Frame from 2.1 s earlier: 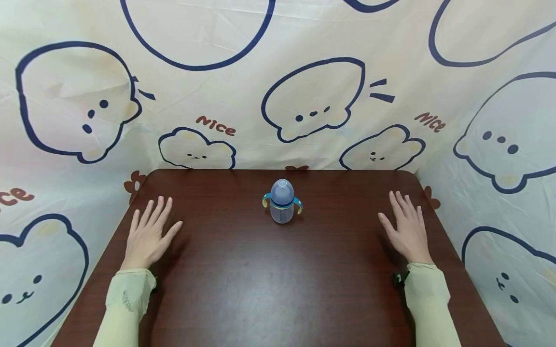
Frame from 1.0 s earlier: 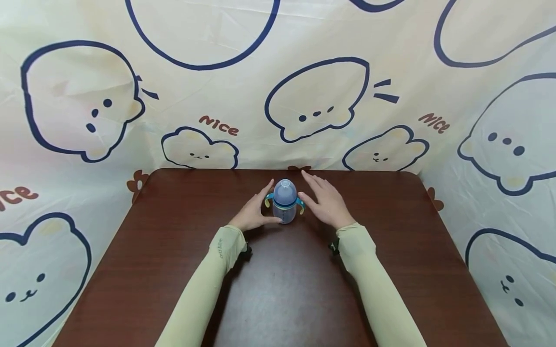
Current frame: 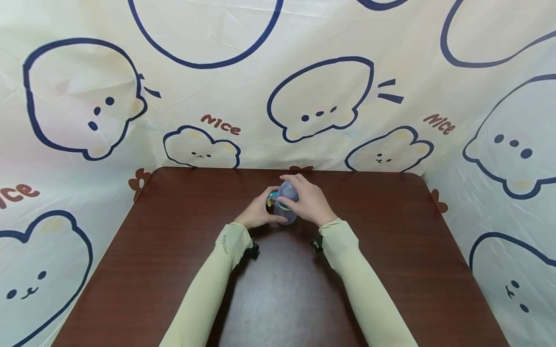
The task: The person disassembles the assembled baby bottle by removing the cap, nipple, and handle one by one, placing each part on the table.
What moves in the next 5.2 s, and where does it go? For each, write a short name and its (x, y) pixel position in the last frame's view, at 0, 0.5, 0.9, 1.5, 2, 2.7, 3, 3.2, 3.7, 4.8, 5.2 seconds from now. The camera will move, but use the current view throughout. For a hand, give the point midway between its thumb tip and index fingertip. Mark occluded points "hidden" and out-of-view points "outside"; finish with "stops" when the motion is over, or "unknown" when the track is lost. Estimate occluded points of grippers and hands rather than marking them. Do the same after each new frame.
clear baby bottle with blue and yellow handles: (285, 211) (287, 207) (289, 204) (291, 202) stops
translucent dome cap: (288, 191) (300, 190) (309, 191) (307, 191) (307, 191) (307, 187) (307, 187) (309, 189) stops
left hand: (279, 203) (278, 204) (281, 207) (289, 203) stops
right hand: (274, 188) (288, 186) (297, 185) (295, 186) (296, 185) (293, 184) (291, 184) (294, 186) stops

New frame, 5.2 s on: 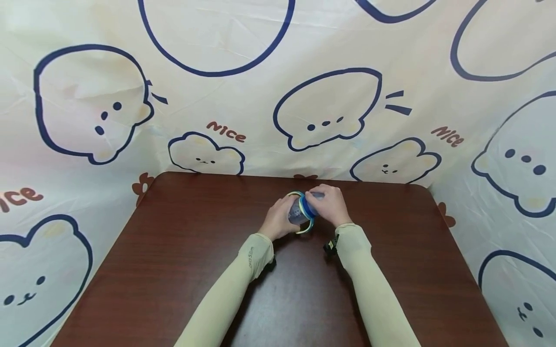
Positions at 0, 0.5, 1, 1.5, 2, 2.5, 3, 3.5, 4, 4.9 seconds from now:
translucent dome cap: (316, 197) (318, 197) (318, 200) (320, 201) (327, 199) (330, 198) (340, 196) (344, 195) (349, 194) (357, 193)
right hand: (301, 193) (301, 194) (304, 192) (307, 190) (316, 186) (320, 186) (330, 184) (335, 184) (341, 185) (350, 184)

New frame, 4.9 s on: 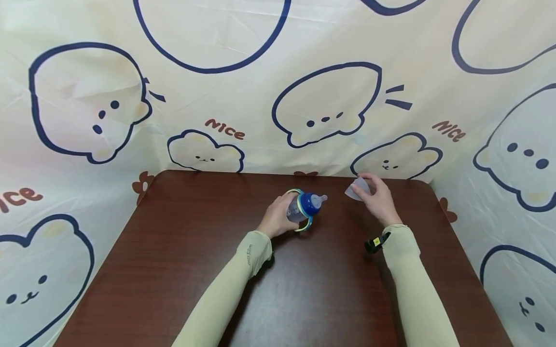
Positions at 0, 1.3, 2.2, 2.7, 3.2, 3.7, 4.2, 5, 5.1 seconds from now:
translucent dome cap: (357, 190) (370, 182) (371, 181) (374, 183) (379, 186) stops
right hand: (350, 181) (363, 175) (364, 179) (366, 181) (371, 185) stops

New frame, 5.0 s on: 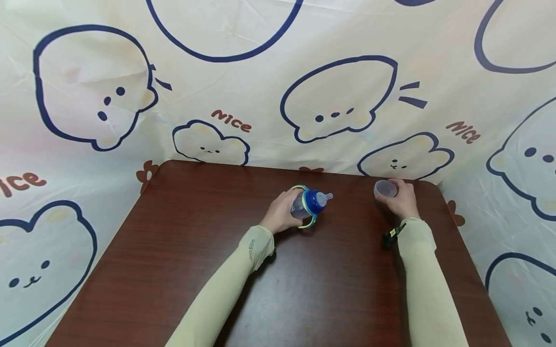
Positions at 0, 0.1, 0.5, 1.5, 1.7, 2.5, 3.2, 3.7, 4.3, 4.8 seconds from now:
right hand: (378, 189) (378, 189) (378, 188) (343, 176) (331, 182) (306, 197) (306, 201) (305, 202) (307, 206) (309, 207)

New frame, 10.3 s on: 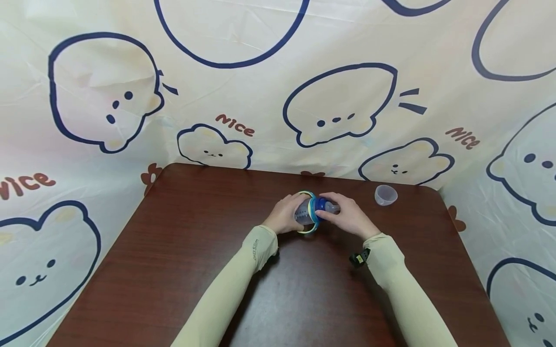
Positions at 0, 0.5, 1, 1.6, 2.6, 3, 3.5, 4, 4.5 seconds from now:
nipple with blue collar and straw: (325, 205) (325, 205) (326, 205) (327, 206) (334, 203) (335, 202) (339, 197) (344, 192) (349, 189)
right hand: (312, 204) (313, 202) (313, 203) (315, 205) (321, 202) (323, 200) (328, 194) (332, 189) (337, 185)

